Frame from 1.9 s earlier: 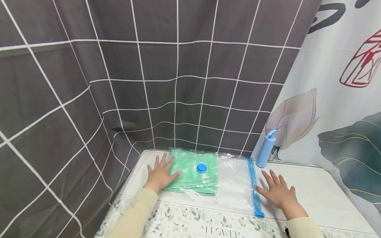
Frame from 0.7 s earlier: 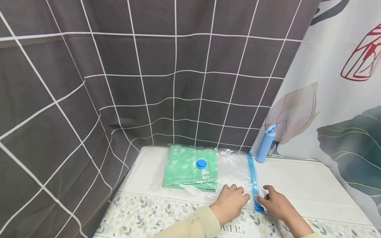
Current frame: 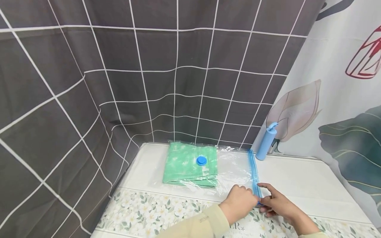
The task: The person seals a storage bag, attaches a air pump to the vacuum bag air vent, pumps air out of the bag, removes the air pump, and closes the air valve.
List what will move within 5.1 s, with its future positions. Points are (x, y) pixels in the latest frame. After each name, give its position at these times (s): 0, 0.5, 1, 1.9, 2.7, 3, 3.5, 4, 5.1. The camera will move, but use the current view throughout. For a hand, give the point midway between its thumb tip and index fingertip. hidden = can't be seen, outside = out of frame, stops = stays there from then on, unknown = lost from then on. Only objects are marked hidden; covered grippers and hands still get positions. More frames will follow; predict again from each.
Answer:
small blue sealing clip: (260, 204) hidden hidden (261, 196) (261, 197) (260, 196) (260, 189) (258, 182) (255, 170)
right hand: (262, 192) (263, 191) (262, 191) (263, 189) (262, 195) (262, 192) (264, 184) (263, 181) (259, 171)

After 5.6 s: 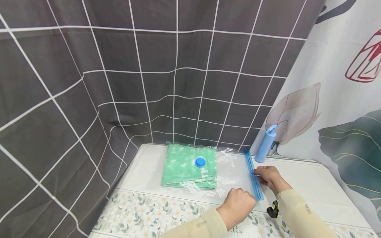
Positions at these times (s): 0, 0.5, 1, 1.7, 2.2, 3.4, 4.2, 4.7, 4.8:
small blue sealing clip: (254, 172) (253, 168) (250, 160) (245, 151) (247, 149) (249, 155) stops
left hand: (252, 205) (251, 206) (251, 207) (250, 208) (251, 209) (230, 198) (177, 167) stops
right hand: (259, 172) (258, 168) (255, 160) (251, 154) (253, 149) (255, 151) (213, 159) (205, 162) (203, 162)

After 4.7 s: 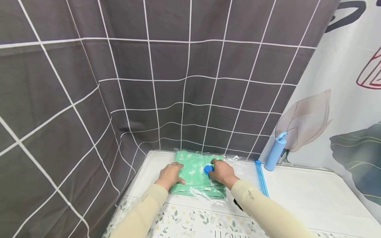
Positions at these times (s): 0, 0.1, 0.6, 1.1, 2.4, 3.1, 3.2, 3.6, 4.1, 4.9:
round blue valve cap: (208, 169) (208, 169) (207, 169) (206, 170) (208, 168) (208, 169) (207, 169) (207, 172) (206, 169) (226, 166)
right hand: (214, 169) (212, 169) (209, 169) (210, 171) (209, 169) (209, 170) (210, 171) (210, 174) (209, 170) (227, 168)

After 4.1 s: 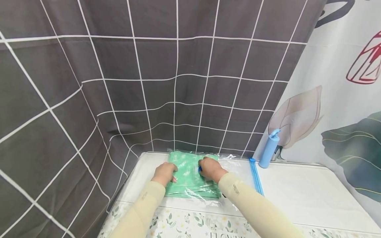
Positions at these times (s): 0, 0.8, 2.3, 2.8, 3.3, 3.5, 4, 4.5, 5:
blue hand air pump: (269, 149) (269, 149) (269, 149) (269, 149) (270, 149) (270, 143) (220, 147) (206, 154) (206, 155)
round blue valve cap: (200, 169) (220, 166) (271, 186) stops
right hand: (203, 171) (221, 168) (275, 175) (279, 146) (278, 147) (274, 143) (224, 145) (208, 153) (207, 154)

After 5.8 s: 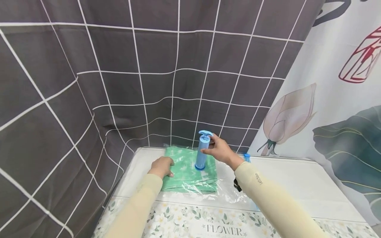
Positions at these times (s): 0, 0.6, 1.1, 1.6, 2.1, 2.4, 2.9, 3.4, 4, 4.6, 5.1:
left hand: (176, 170) (192, 160) (208, 152) (208, 150) (207, 152) (208, 152) (206, 152) (207, 153) stops

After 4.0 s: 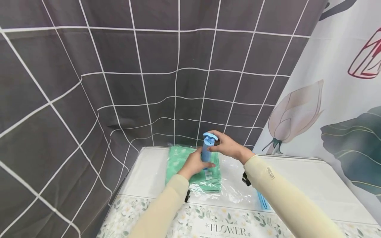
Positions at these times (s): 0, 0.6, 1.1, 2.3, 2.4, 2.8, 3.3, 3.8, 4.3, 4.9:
right hand: (209, 142) (212, 147) (209, 142) (208, 143) (208, 143) (210, 145) (209, 137) (208, 137) (211, 119) (208, 130)

